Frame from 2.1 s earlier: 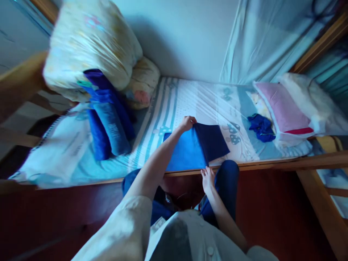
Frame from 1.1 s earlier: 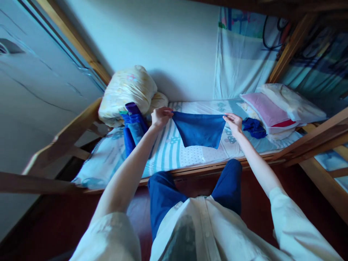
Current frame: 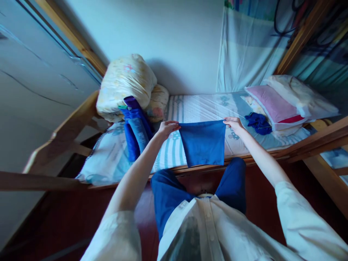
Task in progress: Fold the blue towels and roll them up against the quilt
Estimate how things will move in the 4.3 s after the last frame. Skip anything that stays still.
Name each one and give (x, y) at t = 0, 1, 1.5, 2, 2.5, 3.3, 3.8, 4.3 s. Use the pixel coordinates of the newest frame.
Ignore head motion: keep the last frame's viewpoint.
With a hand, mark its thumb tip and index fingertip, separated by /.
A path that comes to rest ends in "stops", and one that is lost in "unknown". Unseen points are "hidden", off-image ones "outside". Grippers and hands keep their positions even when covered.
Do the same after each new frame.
left hand: (180, 124)/(177, 123) (188, 161)/(187, 159) (189, 161)/(187, 160) (186, 148)/(186, 148) (183, 138)/(185, 136) (181, 133)/(183, 133) (181, 132)/(182, 131) (192, 137)/(188, 132)
right hand: (220, 121)/(223, 119) (216, 158)/(215, 156) (214, 155)/(215, 154) (213, 145)/(213, 144) (210, 136)/(209, 136) (208, 130)/(208, 129) (208, 129)/(208, 128) (201, 134)/(203, 129)

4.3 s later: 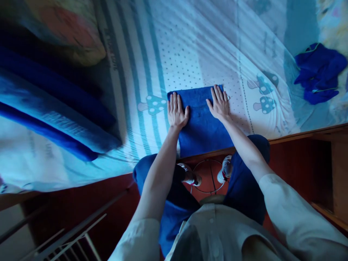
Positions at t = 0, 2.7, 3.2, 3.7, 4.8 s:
blue square towel: (201, 122) hidden (205, 130) (203, 124) (201, 125)

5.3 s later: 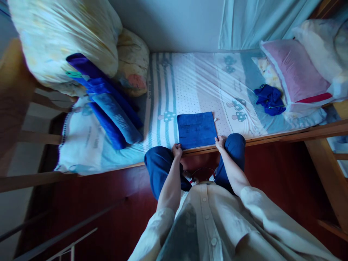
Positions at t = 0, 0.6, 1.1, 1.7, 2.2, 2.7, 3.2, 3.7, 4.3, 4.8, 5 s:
left hand: (179, 144)/(180, 144) (179, 143)/(180, 144) (179, 142)/(180, 144) (180, 142)/(178, 140) (186, 149)/(186, 140) (184, 146)/(186, 139) (184, 150)/(186, 145) (182, 149)/(184, 143) (180, 141)/(180, 140) unknown
right hand: (216, 138)/(215, 137) (215, 137)/(215, 136) (216, 137)/(215, 136) (216, 136)/(217, 135) (213, 145)/(211, 137) (215, 141)/(212, 137) (216, 146)/(212, 144) (216, 144)/(213, 141) (215, 138)/(215, 138) stops

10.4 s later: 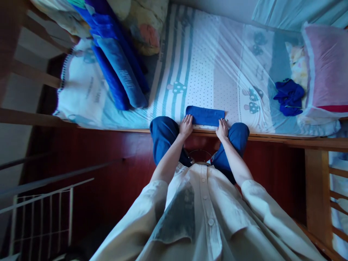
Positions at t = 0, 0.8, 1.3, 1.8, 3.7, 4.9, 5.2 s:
blue square towel: (205, 117) (204, 122) (204, 122) (203, 121) (210, 115) (110, 87) (113, 88)
left hand: (191, 125)/(192, 116) (188, 128)/(192, 122) (185, 127)/(188, 120) (185, 119)/(184, 117) (198, 108)/(194, 105) (130, 102)/(117, 96) (132, 101)/(122, 96)

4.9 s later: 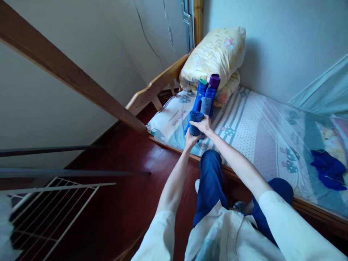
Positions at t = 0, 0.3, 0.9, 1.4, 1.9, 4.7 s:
crumpled dark blue towel: (329, 170) (329, 170) (329, 170) (329, 170) (329, 170) outside
left hand: (201, 134)/(194, 128) (199, 133)/(194, 128) (199, 135)/(194, 129) (209, 151)/(205, 144) (234, 171)/(236, 163) (243, 170)/(245, 157)
right hand: (189, 121)/(193, 118) (188, 121)/(192, 118) (188, 122)/(194, 118) (222, 155)/(226, 148) (291, 190)/(291, 188) outside

